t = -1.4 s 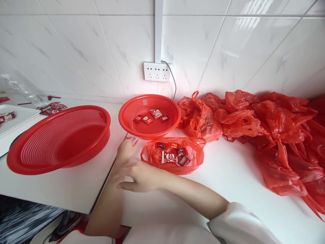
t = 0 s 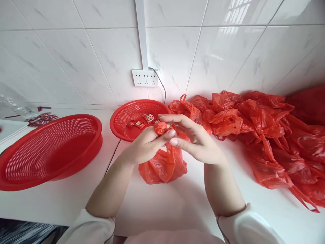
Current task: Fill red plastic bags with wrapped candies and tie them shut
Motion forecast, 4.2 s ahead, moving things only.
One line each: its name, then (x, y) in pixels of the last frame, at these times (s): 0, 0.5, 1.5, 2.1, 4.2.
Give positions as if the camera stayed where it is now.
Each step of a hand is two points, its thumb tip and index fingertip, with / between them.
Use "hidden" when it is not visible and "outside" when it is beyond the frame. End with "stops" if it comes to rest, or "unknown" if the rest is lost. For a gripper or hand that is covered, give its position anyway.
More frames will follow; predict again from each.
red plastic bag of candies: (163, 161) (156, 159) (167, 154) (172, 146) (242, 154)
left hand: (176, 134)/(176, 142) (159, 132)/(167, 132) (149, 136)/(156, 134) (123, 134)/(129, 130) unknown
right hand: (170, 140)/(163, 124) (176, 150)/(175, 149) (175, 128)/(171, 128) (239, 104)/(220, 108) (258, 123)/(254, 125)

